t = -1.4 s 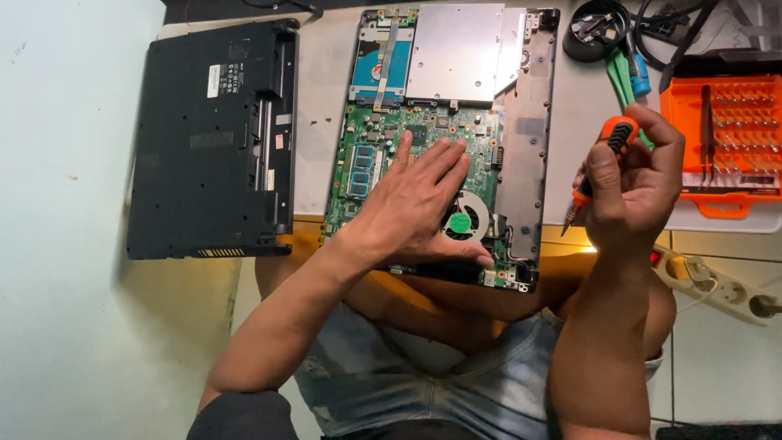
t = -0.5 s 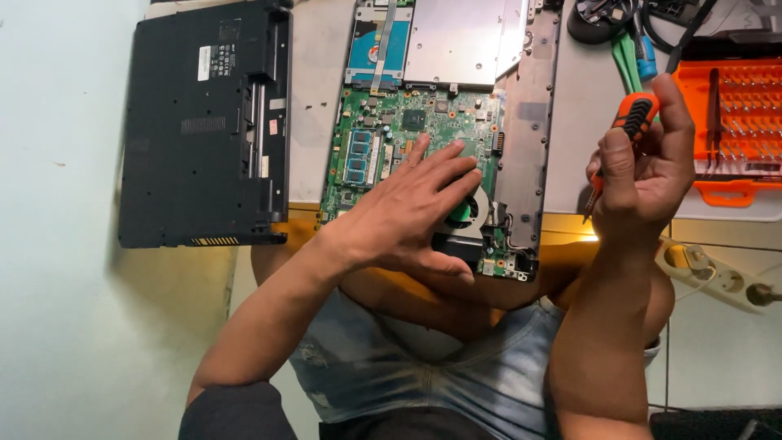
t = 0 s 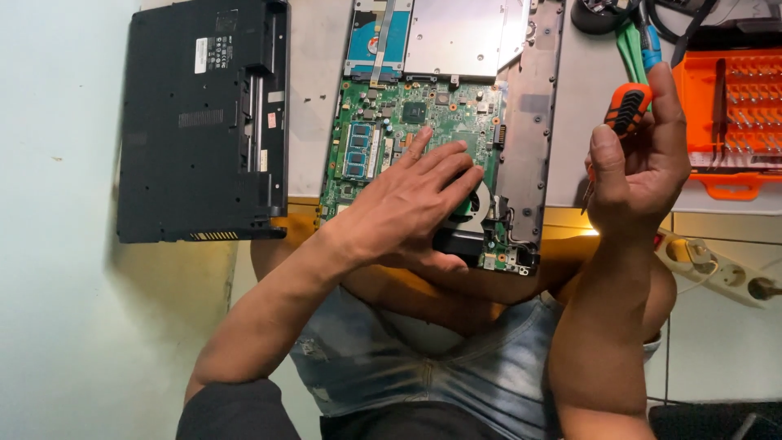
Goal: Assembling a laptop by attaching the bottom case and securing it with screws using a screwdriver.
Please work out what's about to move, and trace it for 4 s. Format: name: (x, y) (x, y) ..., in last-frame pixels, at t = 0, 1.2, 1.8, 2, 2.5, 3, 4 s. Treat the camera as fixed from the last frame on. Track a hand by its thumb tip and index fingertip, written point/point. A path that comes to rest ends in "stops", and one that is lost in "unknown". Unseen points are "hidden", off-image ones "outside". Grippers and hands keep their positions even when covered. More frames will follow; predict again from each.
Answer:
black laptop bottom case: (204, 122) (179, 128) (157, 125) (316, 103) (427, 99) (435, 112) (442, 133)
orange and black screwdriver: (618, 132) (611, 114) stops
left hand: (463, 276)/(480, 168) (181, 206)/(178, 198) (199, 274)/(190, 236) (303, 231)/(289, 207) (426, 216)/(413, 227) (427, 210)/(408, 229) (442, 261)/(464, 266)
right hand: (605, 129)/(661, 70) (582, 164)/(620, 139) (567, 178)/(587, 152) (523, 221)/(542, 148) (550, 200)/(569, 148) (551, 196)/(567, 149) (572, 222)/(586, 177)

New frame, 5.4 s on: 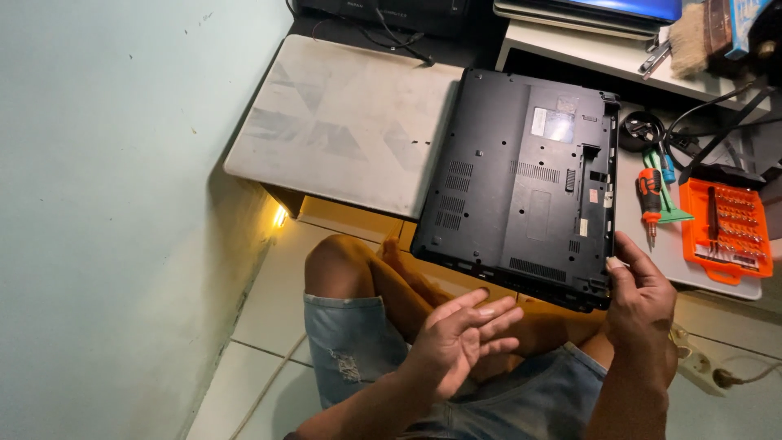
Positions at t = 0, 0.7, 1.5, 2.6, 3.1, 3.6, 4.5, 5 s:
black laptop bottom case: (519, 183) (520, 184) (517, 181) (522, 183) (516, 183) (524, 181) (517, 225) (505, 185)
laptop body with motherboard: (513, 196) (513, 196) (513, 196) (523, 190) (516, 189) (521, 189) (513, 229) (501, 188)
pair of small black screws: (420, 142) (421, 143) hidden (333, 108) stops
left hand: (484, 309)/(481, 292) (422, 150)/(428, 130) (330, 105)/(336, 106) (437, 271)/(420, 217) (434, 267)/(419, 219) (436, 247)/(419, 214) (492, 353)/(462, 308) (555, 338)/(528, 308)
right hand: (614, 261)/(620, 233) (609, 262)/(616, 241) (597, 268)/(609, 253) (573, 312)/(607, 267) (564, 311)/(588, 267) (596, 293)/(621, 263) (590, 317)/(603, 285) (610, 252)/(628, 224)

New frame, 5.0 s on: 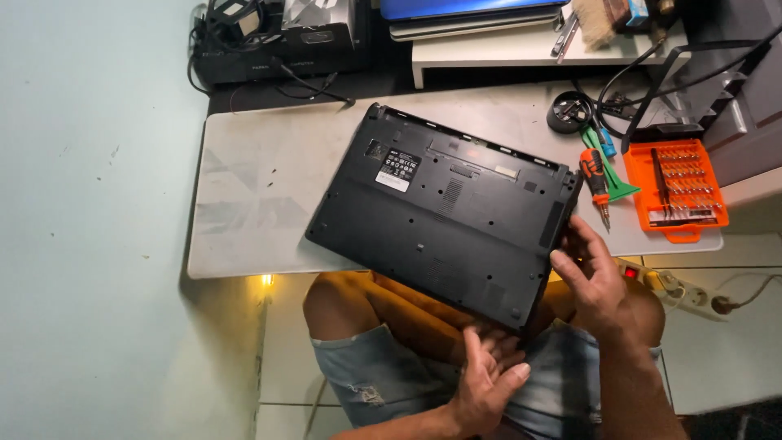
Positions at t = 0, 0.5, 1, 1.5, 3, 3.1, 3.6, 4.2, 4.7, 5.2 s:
black laptop bottom case: (446, 218) (444, 196) (447, 207) (451, 211) (447, 203) (447, 205) (449, 217) (456, 234) stops
laptop body with motherboard: (446, 218) (447, 198) (454, 209) (455, 213) (446, 206) (447, 208) (446, 218) (450, 236) (447, 233) (447, 231)
left hand: (522, 365)/(497, 332) (326, 217)/(308, 199) (360, 274)/(321, 249) (377, 300)/(325, 258) (374, 302)/(331, 257) (375, 303)/(332, 258) (381, 308)/(325, 263) stops
right hand: (558, 258)/(572, 219) (547, 255)/(574, 213) (555, 234)/(573, 187) (563, 301)/(566, 215) (543, 295)/(557, 220) (548, 298)/(559, 221) (565, 295)/(580, 262) (579, 289)/(587, 265) (571, 300)/(580, 272) (577, 292)/(582, 273)

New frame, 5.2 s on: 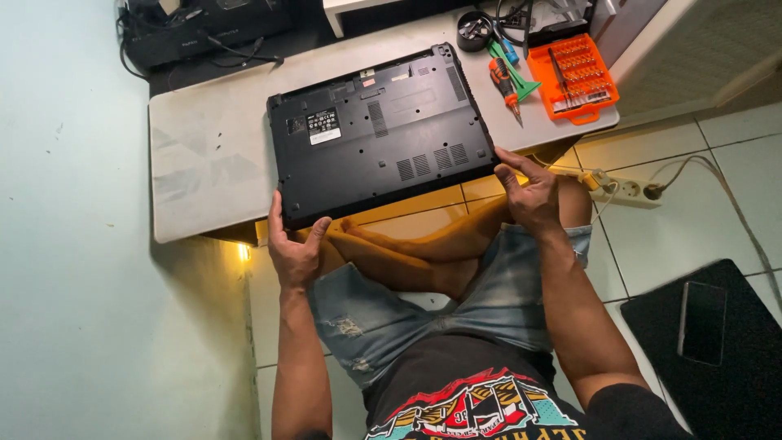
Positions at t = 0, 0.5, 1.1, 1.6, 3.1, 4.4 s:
black laptop bottom case: (379, 134) (373, 126) (371, 128) (375, 127) (383, 155) (379, 171)
laptop body with motherboard: (379, 139) (374, 133) (371, 130) (375, 129) (385, 158) (381, 173)
left hand: (329, 218)/(275, 191) (299, 204)/(261, 185) (313, 211)/(276, 190) (313, 212)/(279, 193) (322, 214)/(280, 199) (347, 230)/(308, 217)
right hand: (495, 166)/(496, 148) (492, 139)/(501, 135) (487, 156)/(494, 151) (490, 166)/(498, 152) (477, 168)/(483, 141) (487, 193)/(511, 160)

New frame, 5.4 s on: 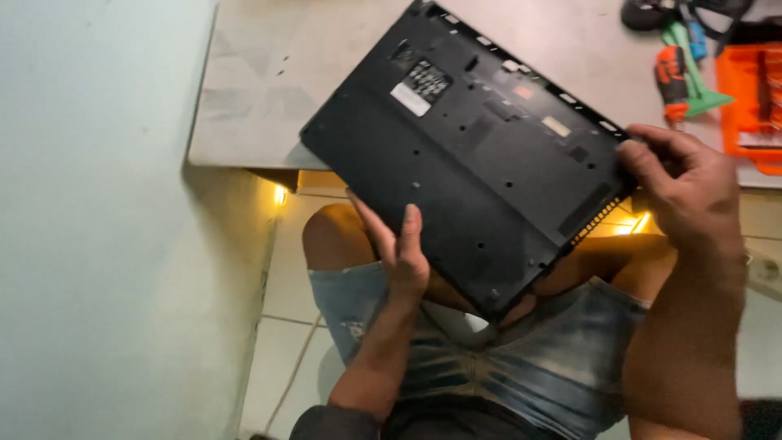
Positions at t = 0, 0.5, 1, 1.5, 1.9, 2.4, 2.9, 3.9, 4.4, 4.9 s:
black laptop bottom case: (470, 153) (445, 153) (438, 139) (462, 152) (471, 165) (492, 173) (492, 169) (473, 167) (462, 169) (509, 160)
laptop body with motherboard: (470, 153) (446, 155) (439, 141) (463, 155) (472, 168) (491, 177) (492, 173) (474, 169) (462, 171) (510, 162)
left hand: (404, 211)/(352, 192) (387, 213)/(339, 198) (401, 200)/(347, 182) (433, 249)/(363, 189) (443, 262)/(374, 201) (454, 269)/(389, 207) (456, 263)/(391, 207) (469, 271)/(397, 219) (462, 271)/(393, 215) (462, 255)/(399, 212)

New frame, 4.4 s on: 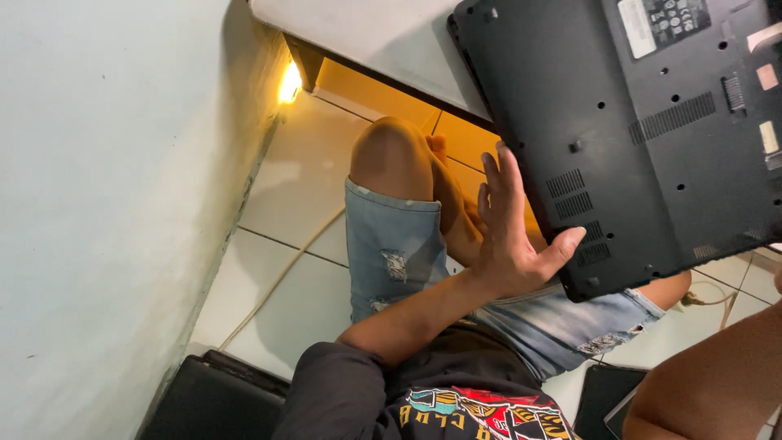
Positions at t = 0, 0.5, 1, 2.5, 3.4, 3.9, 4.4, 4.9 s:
black laptop bottom case: (641, 128) (617, 129) (621, 135) (580, 121) (632, 99) (633, 97) (607, 137) (585, 132)
laptop body with motherboard: (639, 131) (617, 132) (619, 137) (576, 124) (632, 99) (633, 97) (607, 137) (585, 132)
left hand: (576, 235)/(509, 152) (561, 216)/(500, 149) (565, 217)/(499, 147) (578, 207)/(512, 136) outside outside (552, 58)/outside (459, 115)/(427, 90)

